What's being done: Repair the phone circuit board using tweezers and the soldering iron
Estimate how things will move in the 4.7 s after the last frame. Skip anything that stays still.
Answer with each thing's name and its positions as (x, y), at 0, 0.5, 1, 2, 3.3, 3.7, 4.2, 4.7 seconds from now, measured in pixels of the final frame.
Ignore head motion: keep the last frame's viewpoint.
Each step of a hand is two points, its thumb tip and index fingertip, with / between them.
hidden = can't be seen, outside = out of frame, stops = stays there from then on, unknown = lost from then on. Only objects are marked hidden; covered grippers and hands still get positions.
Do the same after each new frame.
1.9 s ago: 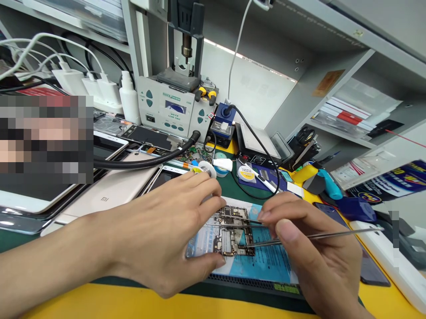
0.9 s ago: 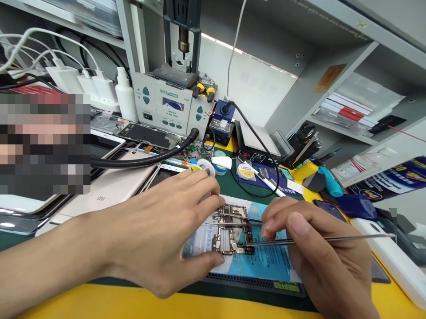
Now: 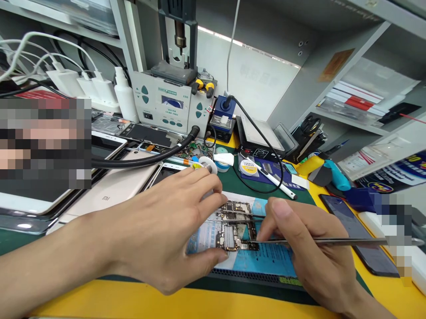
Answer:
metal tweezers: (314, 241) (319, 242) (320, 243) (321, 247) (322, 250) stops
left hand: (221, 247)/(220, 216) (219, 247)/(219, 216) (222, 247)/(223, 214) (221, 246)/(222, 215) (227, 252)/(231, 210) (226, 250)/(227, 215) stops
right hand: (271, 201)/(266, 248) (270, 206)/(269, 255) (271, 207)/(271, 258) (274, 205)/(270, 256) (269, 210)/(270, 256) stops

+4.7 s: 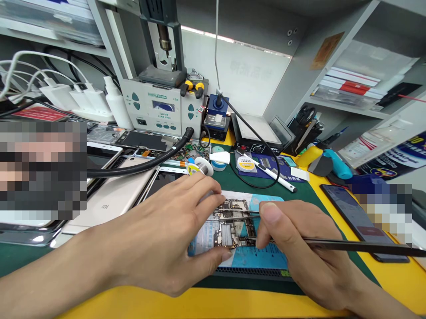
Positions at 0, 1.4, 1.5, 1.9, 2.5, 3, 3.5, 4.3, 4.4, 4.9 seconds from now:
right hand: (260, 208)/(264, 253) (257, 211)/(260, 251) (257, 211)/(260, 252) (257, 210)/(259, 251) (256, 213)/(258, 252) stops

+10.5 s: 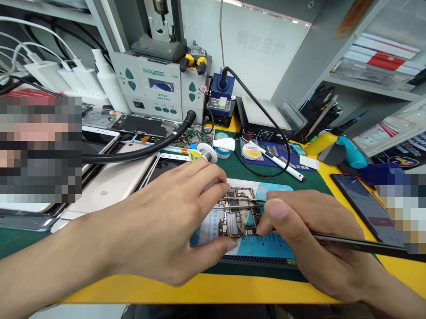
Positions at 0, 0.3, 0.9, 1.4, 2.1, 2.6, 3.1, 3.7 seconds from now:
metal tweezers: (319, 238) (319, 238) (319, 237) (320, 236) (341, 219) (322, 218) (321, 225) (318, 230)
left hand: (229, 235)/(228, 202) (230, 238)/(227, 202) (229, 238)/(228, 202) (230, 238)/(228, 203) (230, 237)/(226, 204) (230, 237)/(229, 201) (228, 234)/(231, 202) (222, 229)/(232, 192)
right hand: (264, 204)/(263, 238) (265, 205)/(266, 239) (265, 207)/(270, 243) (264, 206)/(268, 242) (291, 179)/(280, 230) (254, 191)/(271, 232) (248, 202)/(266, 237) (252, 201)/(266, 239)

